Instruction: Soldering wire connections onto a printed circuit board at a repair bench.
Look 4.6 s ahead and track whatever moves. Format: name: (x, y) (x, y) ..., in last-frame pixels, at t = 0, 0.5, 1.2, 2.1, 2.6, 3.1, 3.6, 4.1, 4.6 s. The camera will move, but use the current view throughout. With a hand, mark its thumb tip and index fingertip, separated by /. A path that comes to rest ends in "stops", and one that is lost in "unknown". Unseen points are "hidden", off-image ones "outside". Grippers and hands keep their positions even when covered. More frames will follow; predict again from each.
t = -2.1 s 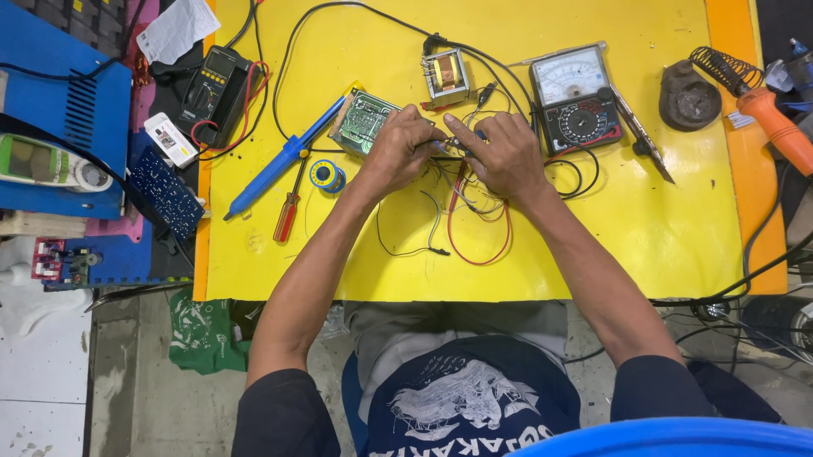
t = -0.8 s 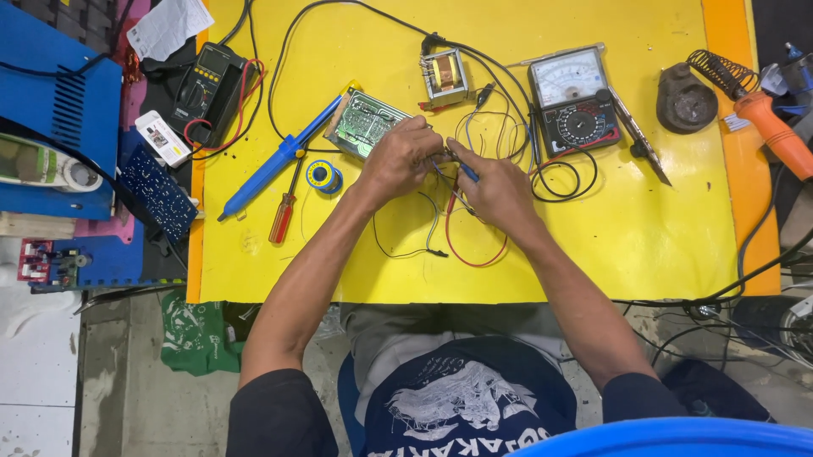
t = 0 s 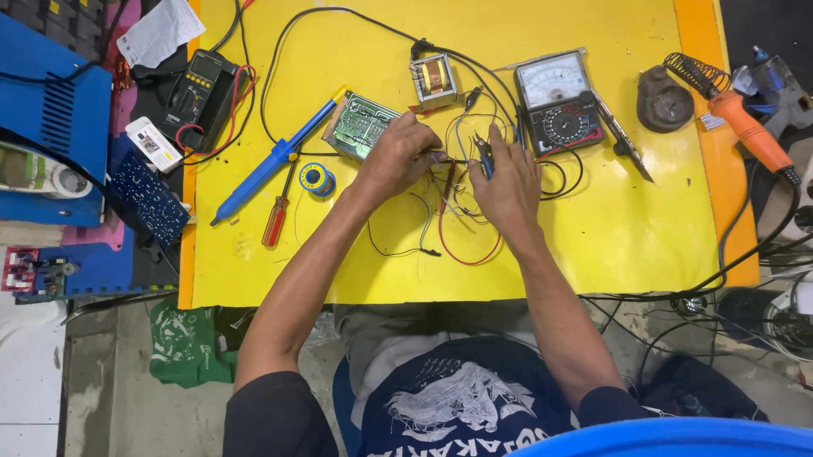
blue-handled cutting pliers: (484, 155) (481, 181) stops
orange soldering iron: (737, 116) (737, 116) hidden (544, 165) (536, 156) stops
left hand: (438, 153)/(439, 149) (415, 157)/(416, 125) (342, 215)/(331, 205) (427, 200)/(430, 197) (434, 198)/(435, 197) stops
right hand: (475, 162)/(493, 128) (583, 158)/(577, 147) unknown

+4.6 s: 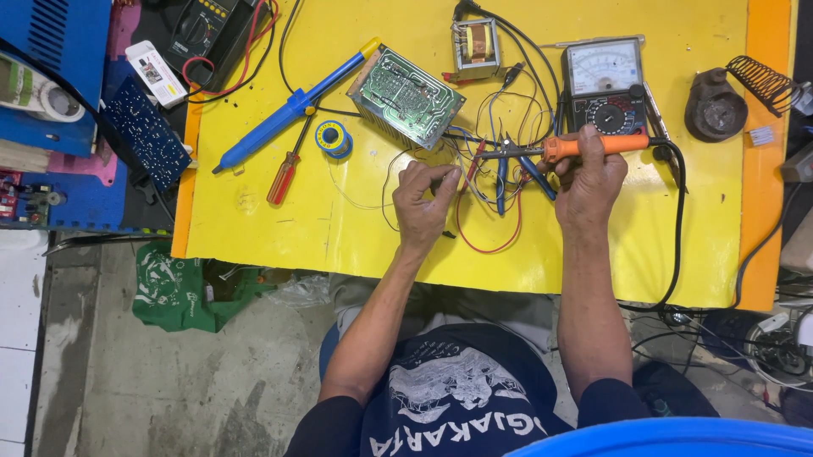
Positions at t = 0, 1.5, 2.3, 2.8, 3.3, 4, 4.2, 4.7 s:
thin solder wire strand: (362, 206) (366, 202) (369, 198) (369, 198) (369, 199) (371, 197) stops
left hand: (457, 172)/(459, 171) (463, 160)/(461, 158) (464, 158)/(463, 158) (465, 158)/(464, 159) (466, 158)/(465, 159) (466, 156)/(466, 157) (452, 156)/(456, 151) (451, 154)/(454, 150)

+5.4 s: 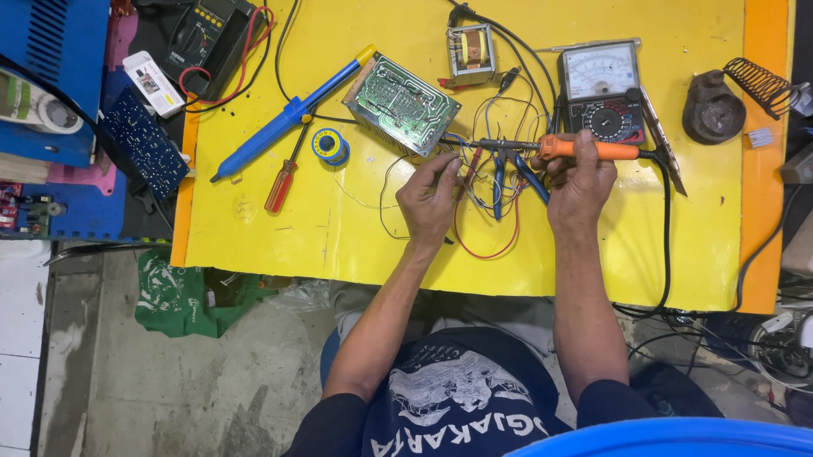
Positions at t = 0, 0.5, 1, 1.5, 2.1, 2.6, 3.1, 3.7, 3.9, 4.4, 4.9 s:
orange soldering iron: (568, 149) (567, 149) (570, 149) (591, 125) (490, 23) (479, 20) (532, 91) (556, 93) (540, 100) (527, 112) (541, 122)
small transformer: (471, 52) (471, 52) (471, 52) (471, 52) (465, 49) (462, 52) (506, 121) (507, 116) (505, 114) (502, 124) (507, 128)
thin solder wire strand: (365, 206) (364, 206) (364, 206) (362, 180) stops
left hand: (455, 164)/(458, 155) (456, 163)/(460, 154) (453, 164)/(458, 156) (412, 144)/(403, 122) (408, 177)/(406, 167) (456, 186)/(460, 157) (461, 178)/(461, 171) (425, 204)/(428, 138) (412, 191)/(459, 104) (423, 157)/(419, 84) (430, 150)/(439, 70)
right hand: (584, 136)/(560, 138) (582, 136)/(559, 139) (586, 136)/(562, 138) (586, 136)/(590, 112) (440, 76)/(473, 22) (438, 84)/(464, 19) (484, 155)/(514, 91) (500, 143)/(536, 91) (490, 151)/(523, 96) (480, 157)/(513, 113) (487, 159)/(528, 120)

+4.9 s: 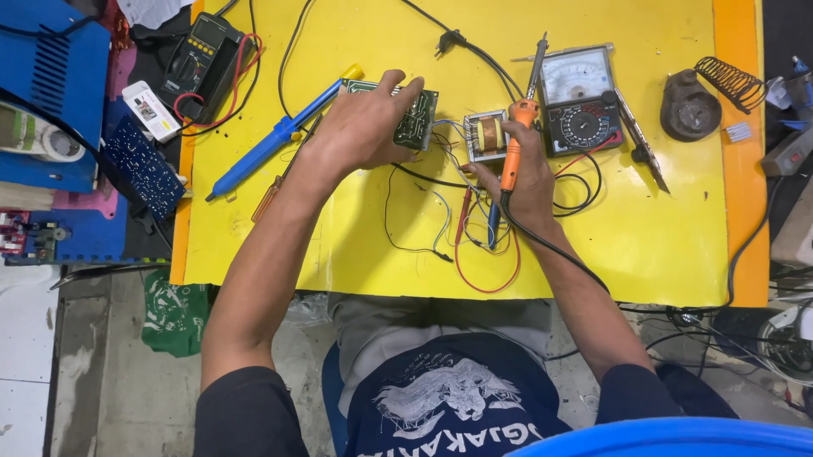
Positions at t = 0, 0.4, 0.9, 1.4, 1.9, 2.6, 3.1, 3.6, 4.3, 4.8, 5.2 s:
orange soldering iron: (518, 127) (518, 125) (520, 124) (521, 126) (525, 124) (545, 186) (529, 187) (528, 186) (541, 182) (536, 134) (518, 131)
left hand: (413, 159)/(417, 83) (435, 131)/(446, 117) (436, 136)/(449, 122) (445, 140)/(450, 143) (443, 133)/(457, 128) (449, 138)/(453, 136) stops
right hand: (470, 166)/(505, 126) (470, 159)/(505, 119) (470, 154)/(505, 120) (469, 156)/(507, 122) (477, 152)/(512, 120) (536, 182)/(540, 176) (524, 184)/(526, 180) (521, 184)/(525, 179) (534, 179)/(536, 173) (505, 148)/(521, 126) (489, 152)/(505, 121)

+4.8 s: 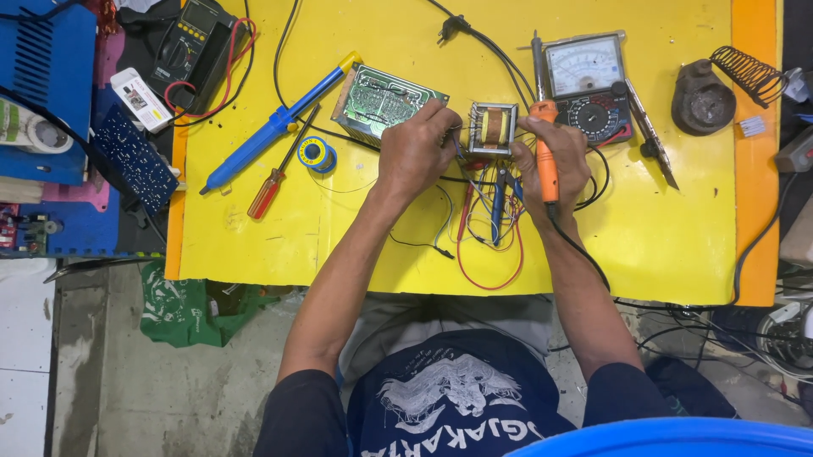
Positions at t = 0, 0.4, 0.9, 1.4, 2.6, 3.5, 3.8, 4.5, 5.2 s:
orange soldering iron: (544, 128) (524, 125) (522, 127) (522, 128) (551, 158) (533, 196) (530, 197) (536, 196) (531, 129)
right hand: (511, 143)/(528, 120) (493, 147)/(511, 114) (494, 146)/(507, 115) (495, 146)/(508, 116) (521, 176)/(529, 158) (527, 201)/(513, 195) (524, 202)/(511, 195) (530, 201)/(515, 193) (499, 152)/(518, 117)

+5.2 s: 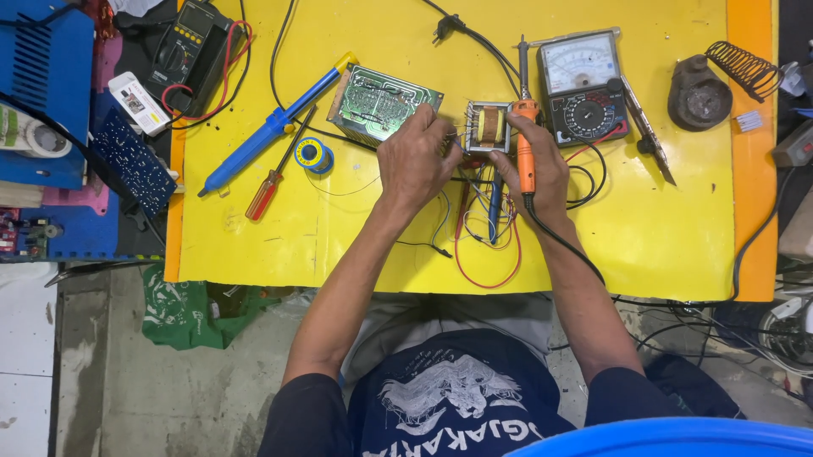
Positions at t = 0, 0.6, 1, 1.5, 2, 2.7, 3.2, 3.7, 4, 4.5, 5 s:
orange soldering iron: (525, 127) (522, 128) (523, 128) (522, 128) (523, 128) (540, 158) (534, 177) (529, 176) (529, 175) (527, 173) (542, 173)
left hand: (452, 139)/(450, 136) (456, 138)/(451, 135) (445, 142)/(457, 131) (453, 120)/(455, 119) (452, 109)/(462, 103) (451, 115)/(454, 109) stops
right hand: (493, 150)/(512, 115) (493, 151)/(508, 118) (495, 150)/(509, 117) (494, 150)/(509, 118) (494, 151)/(509, 118) (531, 166)/(530, 150) (534, 177)/(522, 173) (528, 176)/(516, 172) (527, 174)/(516, 170) (526, 173)/(515, 169) (542, 174)/(529, 168)

